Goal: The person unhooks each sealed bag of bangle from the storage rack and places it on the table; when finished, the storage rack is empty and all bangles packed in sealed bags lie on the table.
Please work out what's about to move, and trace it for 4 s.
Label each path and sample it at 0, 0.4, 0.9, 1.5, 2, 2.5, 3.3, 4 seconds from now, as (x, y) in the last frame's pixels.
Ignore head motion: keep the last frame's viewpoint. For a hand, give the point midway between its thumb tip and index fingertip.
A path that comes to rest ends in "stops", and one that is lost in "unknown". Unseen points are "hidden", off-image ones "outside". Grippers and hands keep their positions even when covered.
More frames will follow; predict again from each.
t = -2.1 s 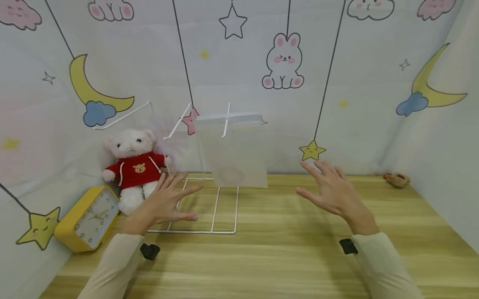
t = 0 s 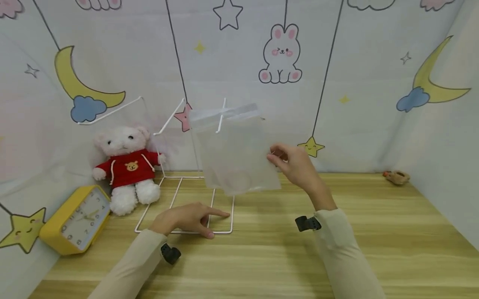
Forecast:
sealed bag with pink bangle: (237, 149) (244, 145) (253, 145) (259, 148) (268, 144) (294, 135) (316, 136) (299, 159)
right hand: (263, 156) (268, 148) (279, 141) (288, 140) (300, 135) (328, 128) (338, 132) (317, 153)

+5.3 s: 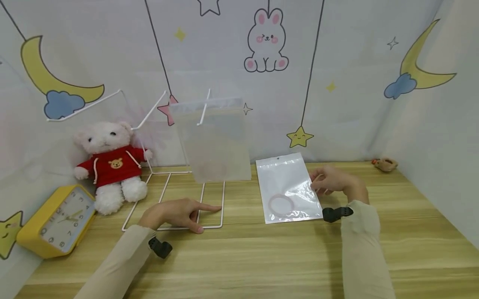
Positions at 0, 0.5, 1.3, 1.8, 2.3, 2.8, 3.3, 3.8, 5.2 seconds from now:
sealed bag with pink bangle: (287, 188) (278, 190) (260, 193) (255, 196) stops
right hand: (305, 185) (295, 188) (280, 185) (275, 189) (277, 183) (266, 169) (254, 159) (244, 158) (244, 149)

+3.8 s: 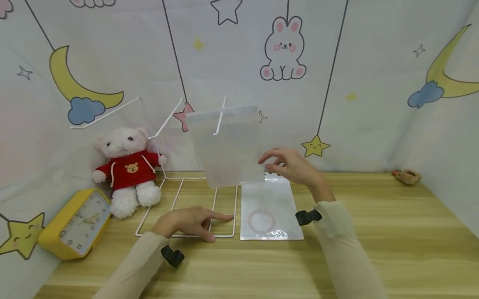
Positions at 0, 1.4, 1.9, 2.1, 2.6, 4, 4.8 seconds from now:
sealed bag with pale bangle: (228, 146) (236, 146) (250, 141) (252, 139) (257, 142) (268, 143) (305, 123)
right hand: (258, 166) (259, 157) (270, 147) (273, 144) (277, 145) (303, 141) (347, 122)

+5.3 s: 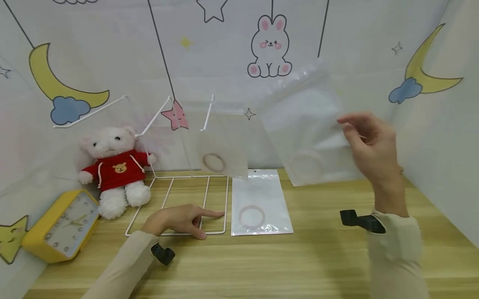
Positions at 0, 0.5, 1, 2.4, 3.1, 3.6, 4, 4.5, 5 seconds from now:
sealed bag with pale bangle: (309, 126) (315, 138) (306, 155) (317, 188) (314, 194) (313, 195) (303, 199) stops
right hand: (335, 124) (325, 133) (311, 145) (321, 171) (327, 187) (327, 190) (326, 185) (314, 178) (298, 173)

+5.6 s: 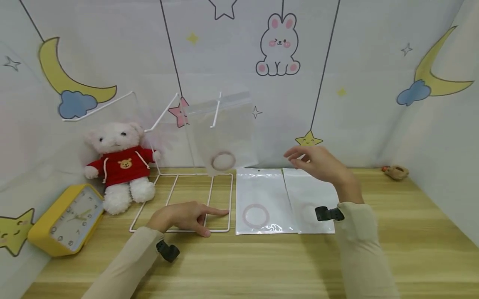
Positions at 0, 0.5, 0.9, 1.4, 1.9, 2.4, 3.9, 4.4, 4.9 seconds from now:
sealed bag with dark brown bangle: (222, 134) (222, 134) (222, 134) (222, 134) (234, 143) (250, 141) (259, 145) (261, 143) (287, 127)
right hand: (283, 160) (261, 153) (248, 157) (242, 160) (248, 154) (263, 149) (285, 141) (289, 140) (324, 127)

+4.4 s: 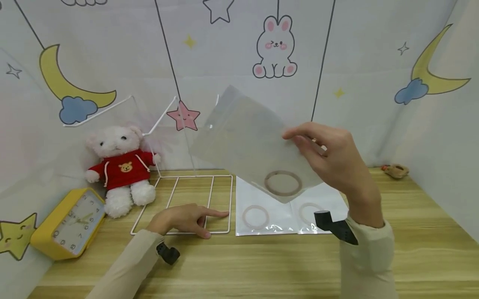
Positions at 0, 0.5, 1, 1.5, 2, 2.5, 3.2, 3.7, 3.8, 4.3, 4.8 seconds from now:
sealed bag with dark brown bangle: (257, 144) (282, 128) (318, 127) (339, 136) (363, 152) (371, 167) (381, 185) (379, 191) (377, 193) stops
right hand: (285, 140) (319, 127) (350, 124) (364, 134) (378, 138) (380, 149) (382, 163) (388, 174) (388, 176) stops

